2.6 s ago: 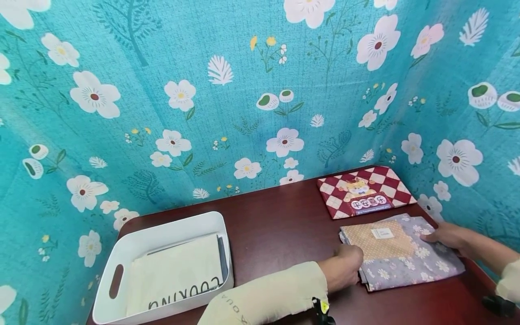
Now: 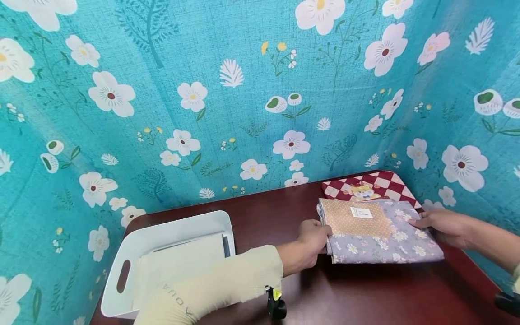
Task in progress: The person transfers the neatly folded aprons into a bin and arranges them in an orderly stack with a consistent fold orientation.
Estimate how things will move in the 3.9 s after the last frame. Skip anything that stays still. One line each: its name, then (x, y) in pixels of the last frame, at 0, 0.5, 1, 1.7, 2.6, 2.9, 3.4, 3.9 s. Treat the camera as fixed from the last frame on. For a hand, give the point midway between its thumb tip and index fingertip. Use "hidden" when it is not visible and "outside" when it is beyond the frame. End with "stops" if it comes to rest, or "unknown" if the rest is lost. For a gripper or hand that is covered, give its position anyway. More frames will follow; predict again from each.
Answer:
folded lavender floral apron with tan patch: (379, 231) (371, 224) (361, 221) (346, 221) (325, 221) (316, 222) (305, 223) (293, 224)
left hand: (333, 234) (324, 228) (314, 224) (299, 226) (277, 225) (269, 227) (259, 229) (247, 229)
right hand: (415, 220) (408, 215) (398, 215) (384, 212) (364, 209) (356, 208) (346, 209) (333, 209)

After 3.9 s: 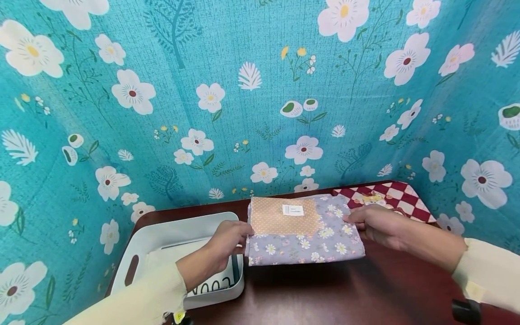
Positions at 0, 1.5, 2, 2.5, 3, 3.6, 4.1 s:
folded lavender floral apron with tan patch: (304, 229) (263, 231) (246, 232) (233, 233) (220, 237) (205, 242) (195, 244)
left hand: (258, 232) (220, 235) (204, 240) (192, 241) (176, 242) (159, 249) (148, 255)
right hand: (346, 217) (307, 215) (292, 215) (280, 216) (270, 219) (254, 223) (242, 229)

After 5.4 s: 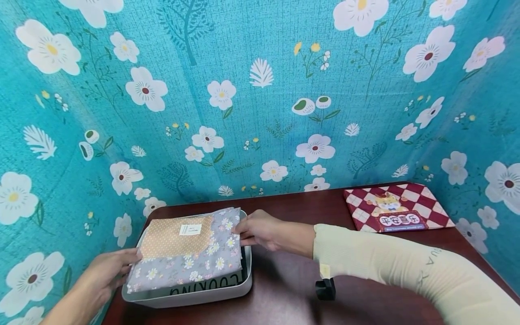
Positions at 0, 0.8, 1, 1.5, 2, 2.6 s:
folded lavender floral apron with tan patch: (188, 250) (205, 258) stops
left hand: (143, 257) (136, 258) (144, 255) (171, 231) (216, 211) (255, 195)
right hand: (235, 232) (239, 233) (242, 229) (258, 216) (298, 200) (350, 184)

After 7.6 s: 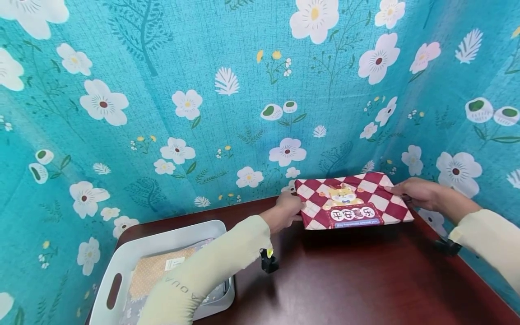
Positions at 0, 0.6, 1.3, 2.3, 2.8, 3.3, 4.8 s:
folded red checkered apron with cartoon dog: (352, 200) (350, 200) (346, 202) (334, 209) (325, 214) (316, 222) (284, 236)
left hand: (307, 201) (303, 201) (297, 204) (282, 211) (274, 219) (266, 229) (231, 245)

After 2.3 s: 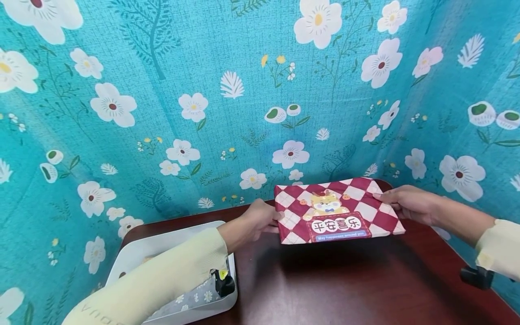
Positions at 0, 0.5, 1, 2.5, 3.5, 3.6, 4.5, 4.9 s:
folded red checkered apron with cartoon dog: (337, 210) (328, 216) (319, 223) (287, 237) (254, 242) (249, 243) (208, 249) (193, 253)
left hand: (286, 212) (277, 220) (270, 230) (235, 245) (202, 252) (199, 252) (157, 257) (144, 262)
right hand: (379, 200) (371, 203) (361, 208) (331, 218) (299, 221) (296, 222) (258, 226) (245, 230)

